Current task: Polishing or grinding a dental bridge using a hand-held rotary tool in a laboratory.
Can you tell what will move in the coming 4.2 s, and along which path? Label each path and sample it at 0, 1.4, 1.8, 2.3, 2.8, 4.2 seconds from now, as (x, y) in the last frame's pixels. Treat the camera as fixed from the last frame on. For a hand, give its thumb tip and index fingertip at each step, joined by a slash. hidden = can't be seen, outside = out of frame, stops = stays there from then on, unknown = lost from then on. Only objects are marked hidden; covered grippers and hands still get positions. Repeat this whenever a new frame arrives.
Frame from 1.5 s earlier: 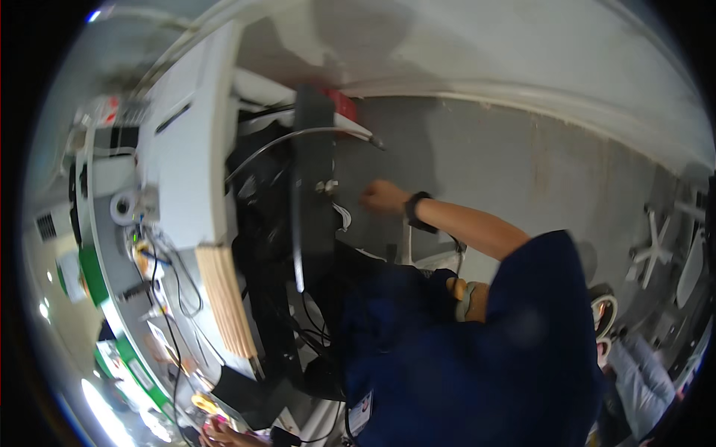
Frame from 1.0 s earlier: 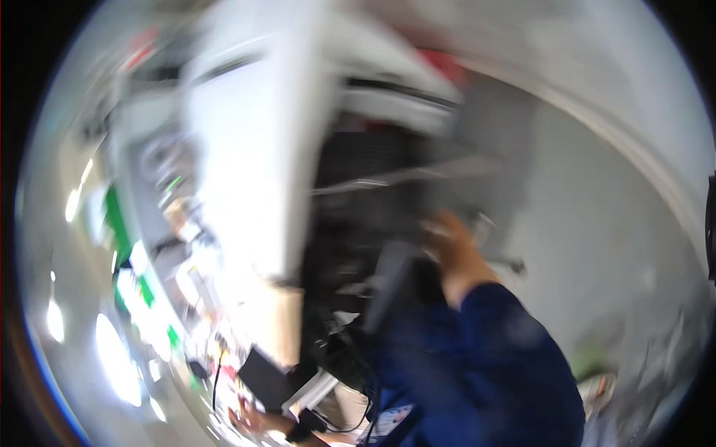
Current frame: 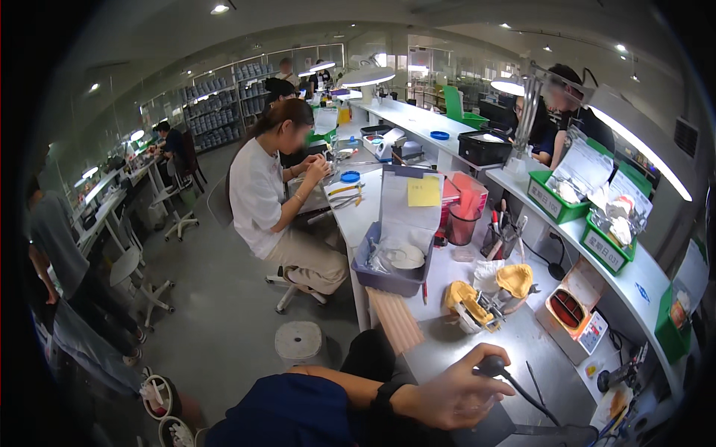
pink denture with white teeth: hidden (540, 377) (530, 394) (522, 403) (517, 406) (506, 418)
dark grey corded rotary handpiece: (490, 367) (595, 412) (569, 439) (545, 444) (546, 437) (538, 446)
left hand: (486, 411)/(510, 388) (536, 398)/(553, 373) (519, 415)/(551, 389) (512, 421)/(549, 395) (514, 418)/(537, 405) (491, 432)/(525, 412)
right hand: (523, 437)/(560, 416) (593, 389)/(608, 377) (562, 423)/(576, 413) (531, 426)/(550, 418) (533, 421)/(545, 413) (522, 439)/(539, 425)

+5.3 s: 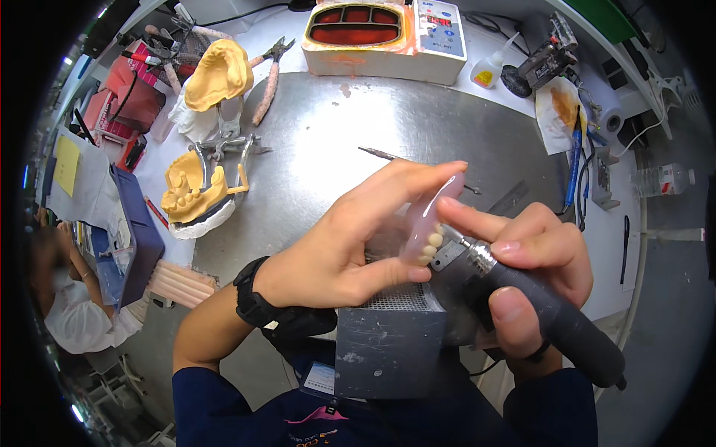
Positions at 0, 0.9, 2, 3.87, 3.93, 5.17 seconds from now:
pink denture with white teeth: (428, 227) (401, 229) (394, 234) (405, 228) (406, 229) (396, 239)
dark grey corded rotary handpiece: (545, 310) (539, 320) (512, 321) (550, 299) (546, 302) (511, 328)
left hand: (427, 290)/(459, 164) (417, 241)/(400, 229) (400, 244)/(389, 235) (416, 240)/(403, 226) (414, 239)/(403, 221) (412, 257)/(395, 239)
right hand: (489, 311)/(501, 250) (480, 326)/(491, 274) (445, 310)/(457, 272) (489, 304)/(491, 261) (491, 299)/(491, 259) (446, 321)/(467, 281)

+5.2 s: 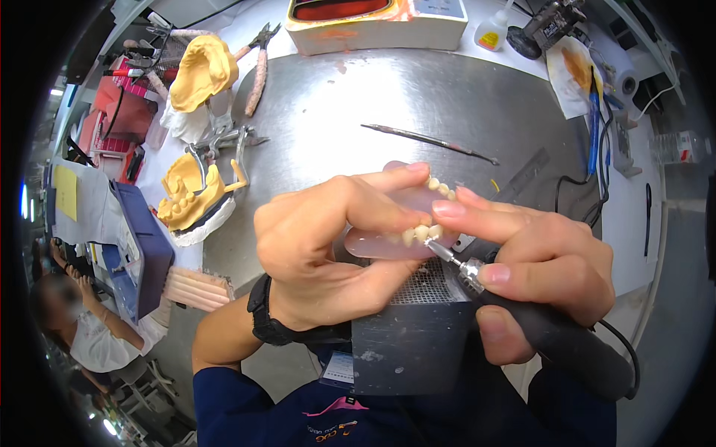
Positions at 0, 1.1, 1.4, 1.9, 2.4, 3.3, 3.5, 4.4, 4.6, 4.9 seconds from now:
pink denture with white teeth: (408, 223) (410, 230) (410, 220) (419, 223) (416, 222) (413, 223) (412, 223) (405, 208) (412, 182) (423, 215)
dark grey corded rotary handpiece: (543, 324) (574, 308) (579, 307) (568, 311) (578, 302) (555, 328) (556, 326) (551, 305) (533, 300) (560, 304)
left hand: (429, 241)/(407, 224) (432, 246)/(404, 220) (433, 229)/(418, 203) (424, 230)/(428, 218) (430, 232)/(422, 215) (423, 230)/(412, 224) (428, 231)/(411, 224) (434, 222)/(402, 192) (434, 207)/(410, 171) (447, 254)/(435, 204)
right hand: (469, 317)/(491, 271) (503, 315)/(514, 266) (510, 315)/(518, 264) (495, 318)/(506, 264) (522, 311)/(525, 253) (478, 305)/(494, 269) (480, 302)/(495, 268) (484, 346)/(513, 247) (461, 324)/(494, 237) (493, 323)/(509, 234)

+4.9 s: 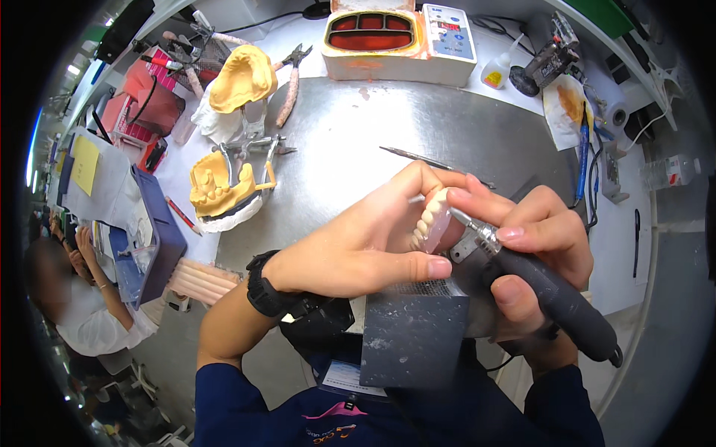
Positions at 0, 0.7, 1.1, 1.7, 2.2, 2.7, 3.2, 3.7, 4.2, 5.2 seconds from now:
pink denture with white teeth: (432, 221) (443, 235) (443, 230) (439, 230) (394, 226) (392, 199) (433, 219) stops
dark grey corded rotary handpiece: (543, 287) (537, 280) (539, 284) (532, 293) (533, 306) (513, 262) (556, 294) (550, 298) (553, 296) (568, 384)
left hand: (450, 254)/(441, 213) (459, 286)/(452, 211) (452, 278)/(469, 185) (451, 269)/(467, 179) (426, 272)/(425, 181) (425, 240)/(420, 155) (445, 262)/(456, 173) (449, 259)/(456, 171) (449, 266)/(454, 171) (447, 255)/(452, 167)
right hand: (488, 303)/(501, 233) (506, 305)/(510, 236) (496, 282)/(508, 237) (486, 285)/(499, 248) (460, 293)/(468, 246) (459, 259)/(461, 224) (492, 266)/(493, 238) (490, 268)/(499, 240) (494, 269)/(501, 244) outside/(545, 438)

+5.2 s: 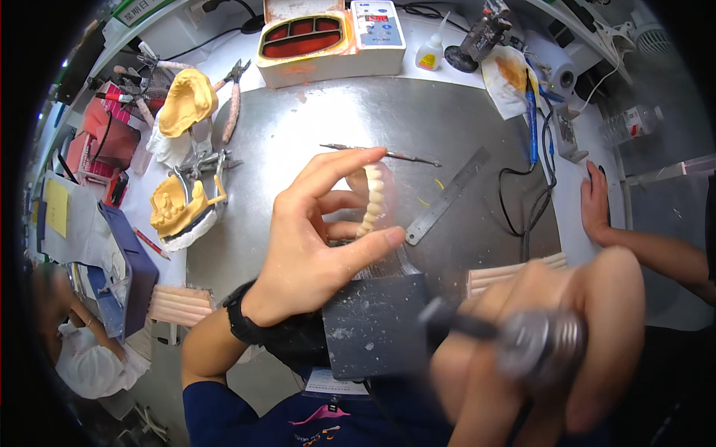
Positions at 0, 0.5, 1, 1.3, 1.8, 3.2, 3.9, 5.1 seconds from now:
dark grey corded rotary handpiece: (537, 344) (519, 291) (502, 250) (505, 262) (503, 267) (510, 267) (508, 270) (475, 311)
right hand: (545, 439)/(522, 408) outside (448, 261)/(431, 194) (451, 257)/(442, 219) (442, 253)/(437, 220) (439, 253)/(436, 224) (438, 256)/(435, 227) (407, 321)/(413, 284)

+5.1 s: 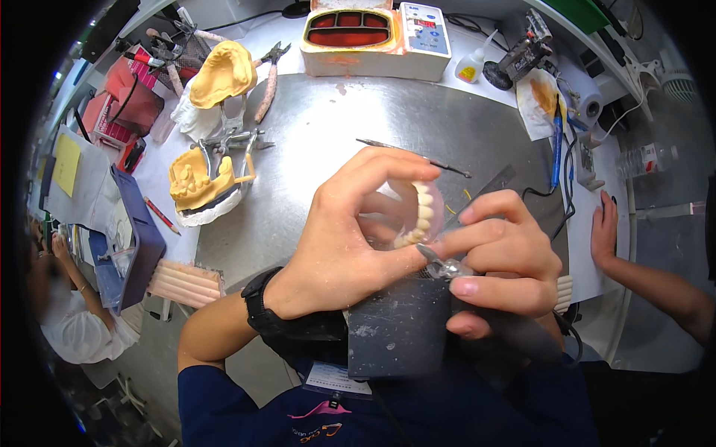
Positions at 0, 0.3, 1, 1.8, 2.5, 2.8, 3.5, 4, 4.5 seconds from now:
pink denture with white teeth: (421, 213) (415, 216) (414, 220) (398, 207) (451, 193) (459, 182) (450, 222) (430, 206) (407, 201)
dark grey corded rotary handpiece: (503, 318) (525, 283) (536, 279) (541, 278) (521, 228) (534, 201) (548, 233) (544, 280) (529, 294)
left hand: (424, 253)/(431, 171) (429, 256)/(433, 170) (432, 258)/(436, 175) (436, 260)/(414, 173) (434, 175)/(429, 169) (432, 160)/(444, 161) (438, 259)/(420, 239) (437, 259)/(431, 172) (432, 251)/(417, 165)
right hand: (434, 324)/(451, 287) (472, 296)/(473, 237) (481, 280)/(474, 245) (506, 283)/(489, 235) (458, 202)/(473, 174) (482, 191)/(504, 165) (490, 203)/(508, 149) (466, 259)/(492, 222) (452, 267)/(478, 232)

